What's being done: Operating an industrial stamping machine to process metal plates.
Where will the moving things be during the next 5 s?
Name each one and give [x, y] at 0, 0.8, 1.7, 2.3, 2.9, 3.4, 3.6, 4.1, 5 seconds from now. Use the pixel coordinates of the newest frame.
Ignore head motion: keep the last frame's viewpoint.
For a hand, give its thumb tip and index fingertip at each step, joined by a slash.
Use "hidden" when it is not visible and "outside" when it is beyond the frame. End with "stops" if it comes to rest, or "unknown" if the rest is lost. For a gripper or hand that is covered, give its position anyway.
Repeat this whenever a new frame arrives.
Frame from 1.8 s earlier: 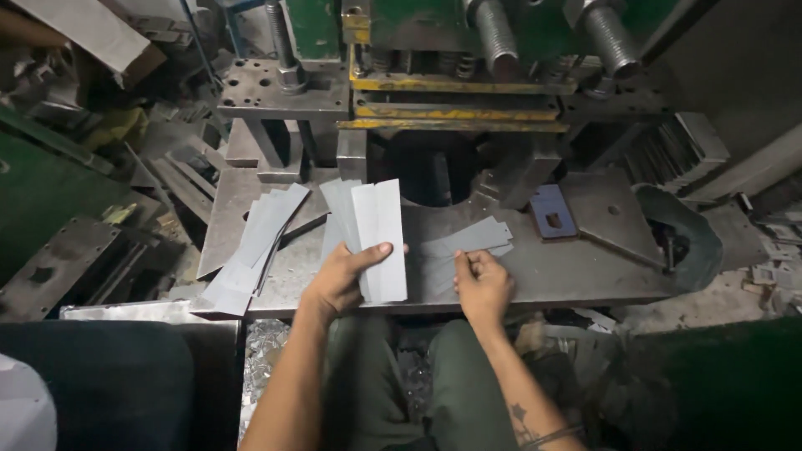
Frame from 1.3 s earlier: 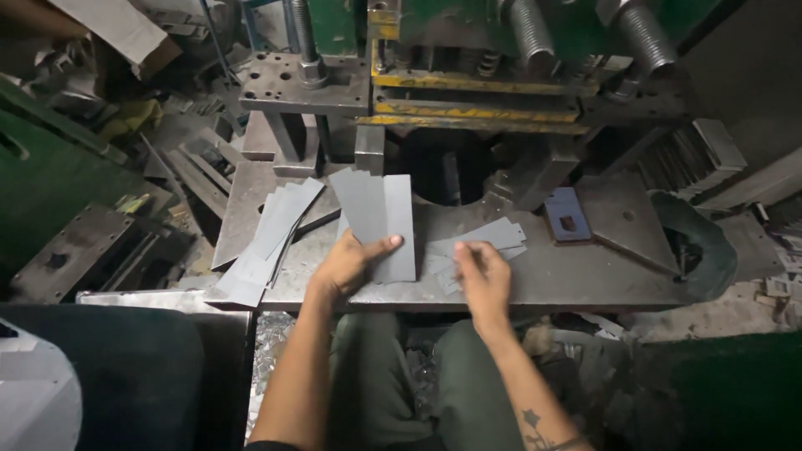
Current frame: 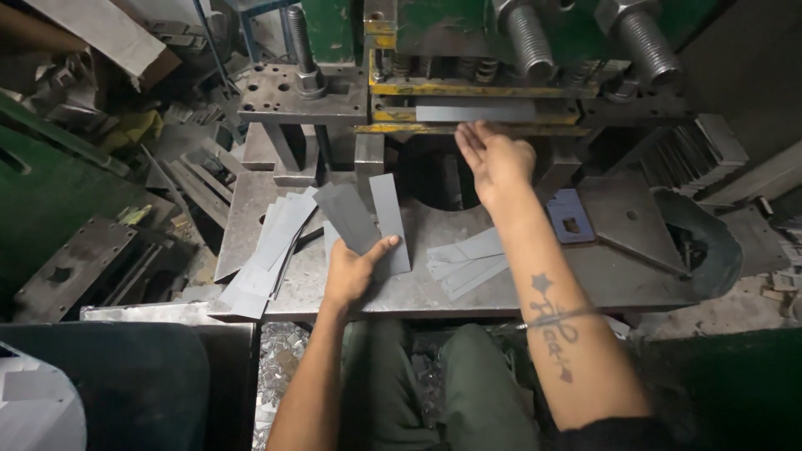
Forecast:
grey metal plate: [475, 113] [472, 100] [476, 101] [476, 101] [476, 177] [476, 240] stops
grey metal plate: [390, 223] [385, 220] [387, 219] [386, 221] [387, 221] [387, 219] [390, 220] [473, 134] [473, 106]
left hand: [403, 239]/[391, 247] [399, 237]/[388, 242] [401, 236]/[388, 239] [400, 239]/[387, 240] [398, 239]/[388, 240] [400, 238]/[389, 239] [402, 238]/[391, 241] [402, 238]/[393, 227] [400, 238]/[390, 226]
right hand: [482, 123]/[480, 123] [480, 114]/[487, 120] [484, 113]/[491, 123] [484, 112]/[491, 123] [492, 119]/[499, 118] [488, 240]/[489, 248] [446, 227]/[452, 229] [479, 145]/[488, 150] [493, 107]/[495, 125]

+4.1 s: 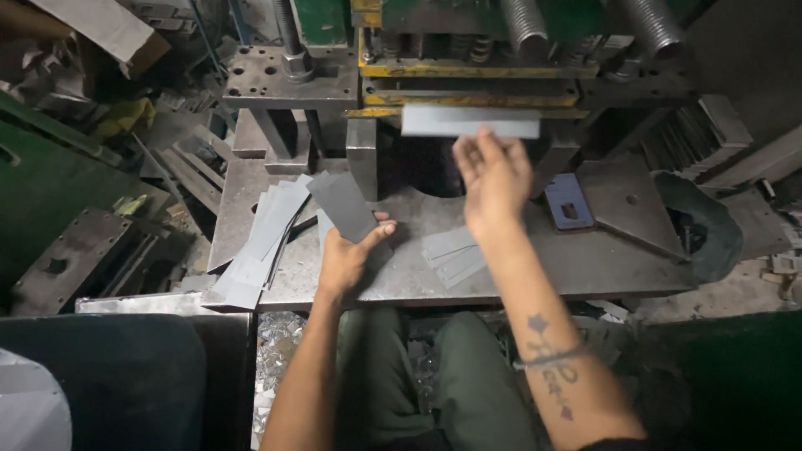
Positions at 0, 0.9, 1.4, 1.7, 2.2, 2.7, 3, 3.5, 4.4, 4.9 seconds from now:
grey metal plate: [471, 121] [471, 93] [467, 97] [464, 100] [469, 239] [474, 237] [474, 237] [474, 237] [474, 237] hidden
grey metal plate: hidden hidden hidden hidden hidden [410, 190] [468, 101] [466, 95] [467, 174] [468, 231]
left hand: [398, 229]/[389, 217] [396, 229]/[386, 217] [393, 223]/[386, 218] [370, 215]/[374, 221] [380, 217]/[376, 225] [381, 220]/[376, 224] [379, 219]/[374, 223] [380, 220]/[375, 225] [357, 212]/[373, 224] [365, 213]/[370, 219]
right hand: [477, 134]/[486, 139] [492, 94]/[493, 113] [490, 98]/[499, 109] [491, 102]/[498, 106] [481, 231]/[484, 244] [423, 175]/[424, 176] [501, 117]/[510, 119] [474, 101]/[481, 114] [484, 98]/[492, 104] [475, 230]/[479, 237]

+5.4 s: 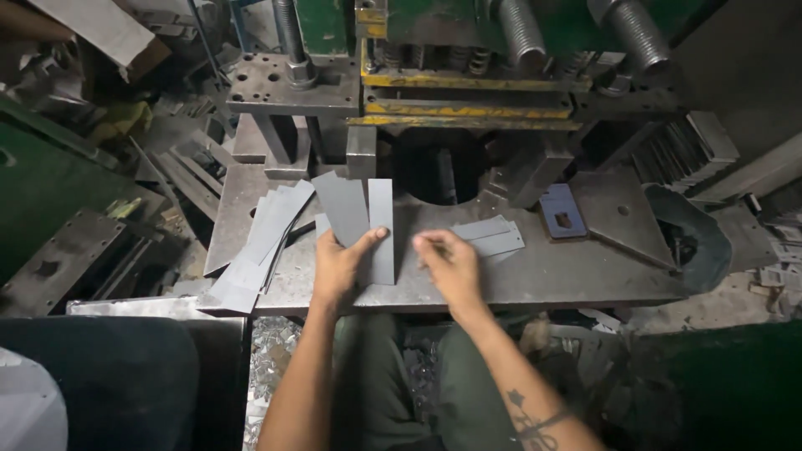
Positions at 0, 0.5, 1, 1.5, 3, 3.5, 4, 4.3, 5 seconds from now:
stack of grey metal plates: [347, 222] [345, 227] [347, 226] [348, 229] [344, 231] [351, 255] [366, 280] [364, 280] [355, 283]
grey metal plate: [381, 231] [454, 125] [459, 108] [466, 107] [456, 254] stops
grey metal plate: hidden hidden hidden hidden hidden hidden [387, 275] [414, 243] [448, 137]
left hand: [388, 232]/[370, 237] [371, 227]/[370, 231] [372, 225]/[371, 230] [373, 227]/[372, 232] [356, 226]/[367, 234] [354, 238]/[369, 249] [395, 280]/[383, 278] [390, 274]/[375, 276] [381, 272]/[367, 277]
right hand: [416, 240]/[417, 240] [459, 140]/[469, 138] [467, 115]/[477, 120] [479, 115]/[480, 118] [475, 267]/[474, 274] [472, 274]/[468, 284] [424, 262]/[423, 268] [420, 235]/[424, 237] [459, 146]/[460, 144]

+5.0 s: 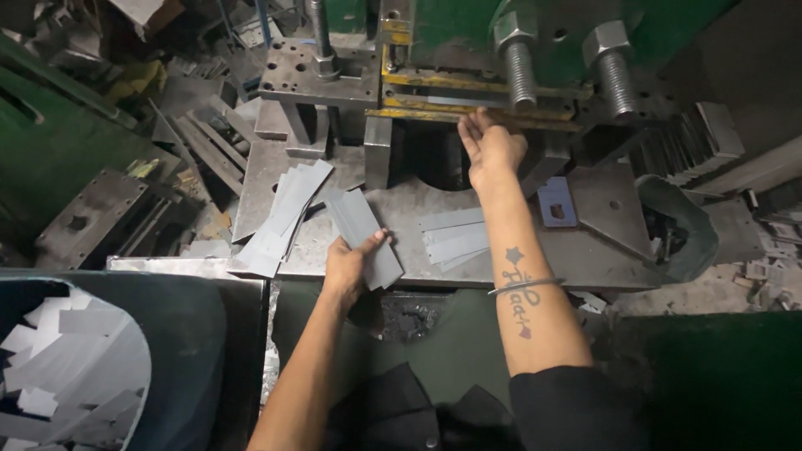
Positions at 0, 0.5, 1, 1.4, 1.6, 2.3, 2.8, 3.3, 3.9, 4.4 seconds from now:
grey metal plate: [470, 103] [471, 100] [478, 126] [485, 152] [473, 218] [471, 207] stops
grey metal plate: hidden hidden hidden hidden hidden [430, 178] [471, 101] [474, 96] [474, 96] hidden
right hand: [480, 113]/[481, 111] [481, 108]/[483, 109] [489, 117]/[487, 113] [489, 157]/[495, 160] [480, 228]/[480, 231] [428, 187]/[432, 185] [484, 109]/[483, 107] [490, 103]/[494, 108] [490, 105]/[496, 110] [496, 109]/[507, 103]

